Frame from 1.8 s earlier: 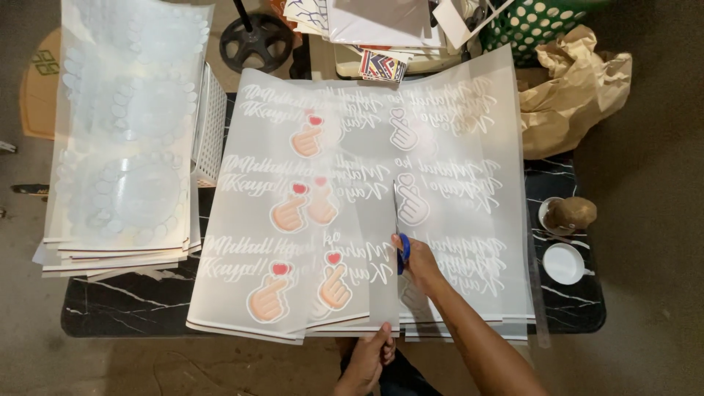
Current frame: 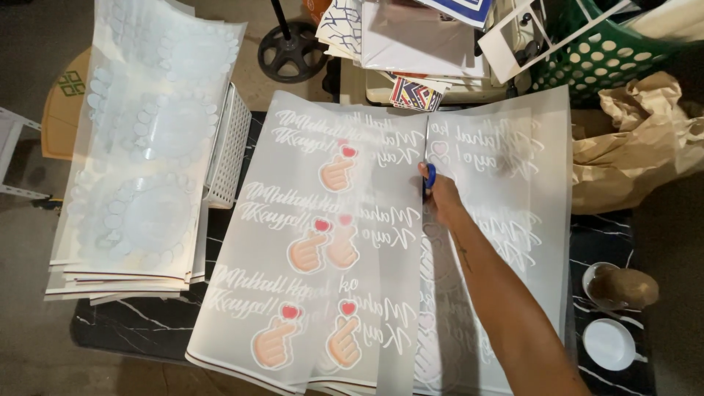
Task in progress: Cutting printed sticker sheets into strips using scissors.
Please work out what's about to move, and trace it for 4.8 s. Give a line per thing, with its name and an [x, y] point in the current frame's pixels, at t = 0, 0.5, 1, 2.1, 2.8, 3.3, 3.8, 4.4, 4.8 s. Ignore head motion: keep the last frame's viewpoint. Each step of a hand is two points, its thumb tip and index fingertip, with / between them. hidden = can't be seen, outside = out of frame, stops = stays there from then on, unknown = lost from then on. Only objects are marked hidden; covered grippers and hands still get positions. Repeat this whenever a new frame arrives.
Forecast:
blue-handled scissors: [426, 165] [420, 164] [449, 235] outside outside outside outside outside outside
translucent finger-heart sticker sheet: hidden hidden hidden [461, 259] [466, 261] [463, 259] [465, 262] [458, 266] [452, 276]
right hand: [421, 165]/[424, 185] [414, 166]/[420, 179] [438, 257]/[443, 250] outside outside outside outside outside outside

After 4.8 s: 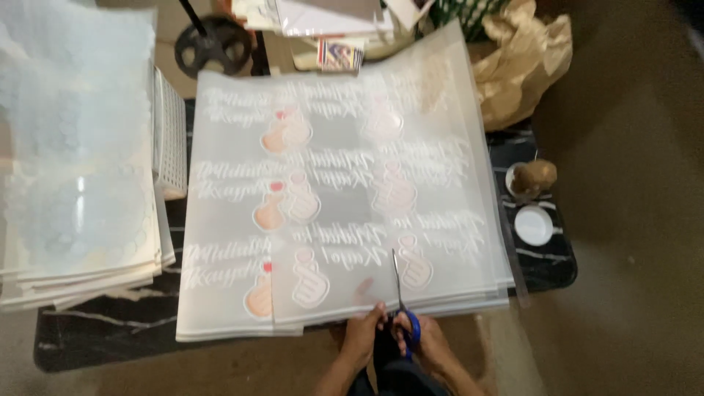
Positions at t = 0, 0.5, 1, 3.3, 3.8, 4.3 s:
blue-handled scissors: [401, 307] [400, 297] [399, 284] [361, 135] [352, 126] [425, 120]
right hand: [403, 315]/[394, 325] [401, 303]/[396, 318] [399, 290]/[397, 301] [358, 137]/[364, 154] [344, 129]/[351, 142] [426, 143]/[433, 139]

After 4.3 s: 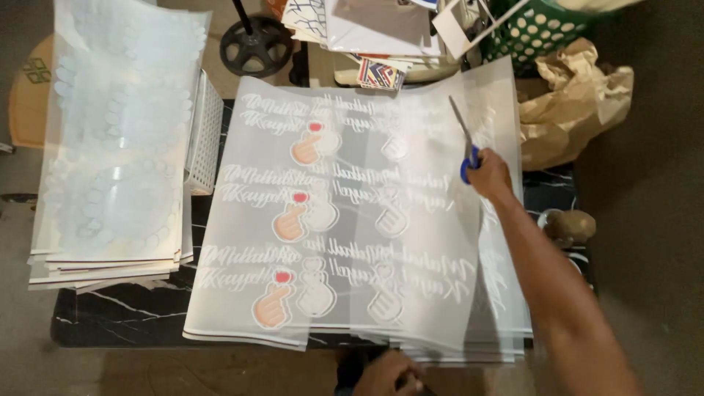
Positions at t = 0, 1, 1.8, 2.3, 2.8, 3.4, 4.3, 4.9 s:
blue-handled scissors: [468, 143] outside [528, 363] [523, 376] [498, 357] [515, 376] outside outside
stack of finger-heart sticker strips: [462, 215] [455, 209] [461, 211] [459, 217] [459, 221] [456, 246] [446, 274] [416, 263]
left hand: [413, 382]/[414, 359] [416, 352]/[425, 337] [416, 335]/[421, 328] [429, 361]/[436, 349] [419, 354]/[440, 343] [398, 350]/[388, 333] [412, 266]/[417, 263] [349, 323]/[370, 326]
right hand: [465, 168]/[473, 164] [514, 391]/[518, 395] [514, 349]/[505, 345] [511, 359]/[496, 344] [479, 342]/[473, 343] [487, 370]/[486, 364] outside/[492, 387] [460, 383]/[462, 361]

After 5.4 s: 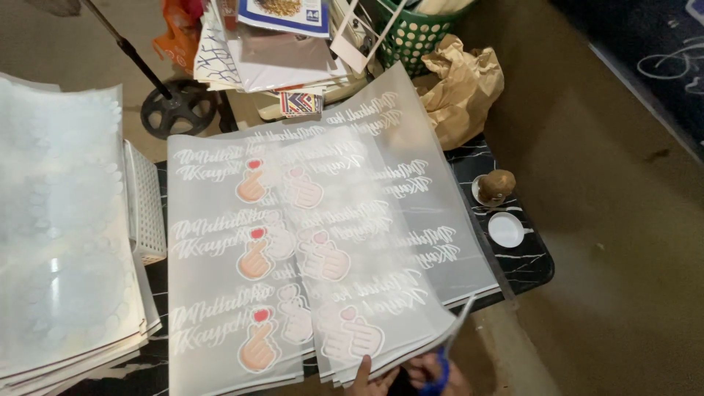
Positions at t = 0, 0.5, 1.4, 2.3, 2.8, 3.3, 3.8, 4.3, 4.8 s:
blue-handled scissors: [449, 345] [447, 237] [429, 209] [429, 209] [429, 209] [429, 209] [436, 215] [456, 203] [451, 180]
stack of finger-heart sticker strips: [354, 251] [324, 242] [256, 301] [75, 206] [49, 221] stops
left hand: [368, 356]/[362, 344] [286, 379]/[271, 365] outside/[166, 379] [56, 327]/[23, 317] [42, 376]/outside [279, 317]/[282, 298] [359, 331]/[352, 296] [361, 331]/[354, 291] [366, 330]/[353, 289]
right hand: [429, 357]/[427, 351] [454, 255]/[462, 239] [319, 235]/[315, 233] [135, 183]/[123, 151] [135, 197]/[135, 157] [382, 224]/[385, 214] [443, 232]/[450, 218] [444, 214]/[461, 203] [446, 192]/[460, 183]

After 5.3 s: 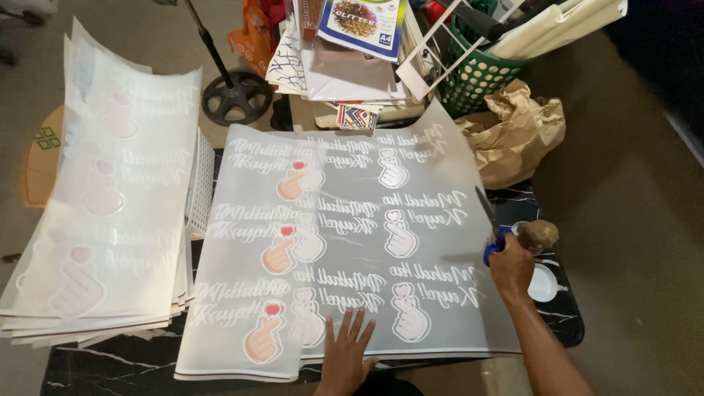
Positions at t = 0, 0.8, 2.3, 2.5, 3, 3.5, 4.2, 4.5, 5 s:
blue-handled scissors: [494, 229] [514, 262] [478, 226] [477, 225] [500, 304] [530, 299] [537, 314] outside [396, 386]
left hand: [377, 362]/[372, 320] [378, 365]/[373, 326] [374, 350]/[367, 313] [374, 351]/[367, 313] [375, 352]/[369, 314] [378, 364]/[368, 326] [361, 335]/[373, 324] [372, 331]/[378, 332] [378, 338]/[382, 346]
right hand: [492, 241]/[499, 236] [498, 262]/[501, 257] [485, 242]/[491, 240] [482, 243]/[487, 238] [484, 310]/[492, 312] [502, 306]/[503, 306] [517, 330]/[538, 332] outside outside

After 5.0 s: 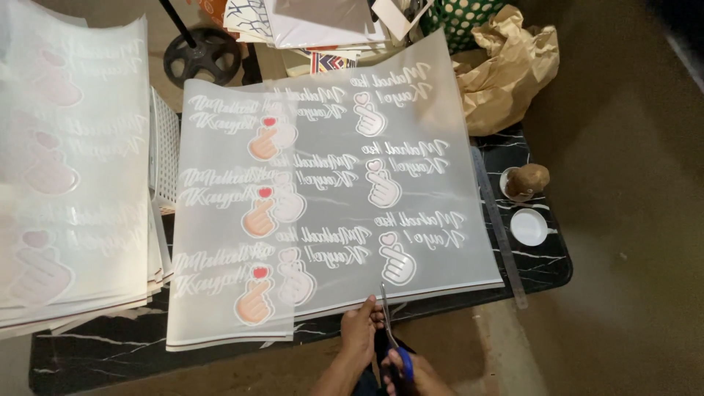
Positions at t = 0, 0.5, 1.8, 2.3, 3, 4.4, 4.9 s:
blue-handled scissors: [393, 341] [388, 333] [386, 295] [380, 258] [368, 217] [335, 112] [344, 152]
left hand: [373, 297]/[377, 304] [373, 296]/[376, 305] [369, 307]/[375, 324] [370, 306]/[373, 322] [366, 309]/[368, 325] unknown
right hand: [395, 352]/[387, 364] [386, 345]/[382, 354] [382, 298]/[380, 312] [375, 261]/[379, 277] [363, 218]/[369, 233] [329, 108]/[338, 127] [339, 158]/[346, 168]

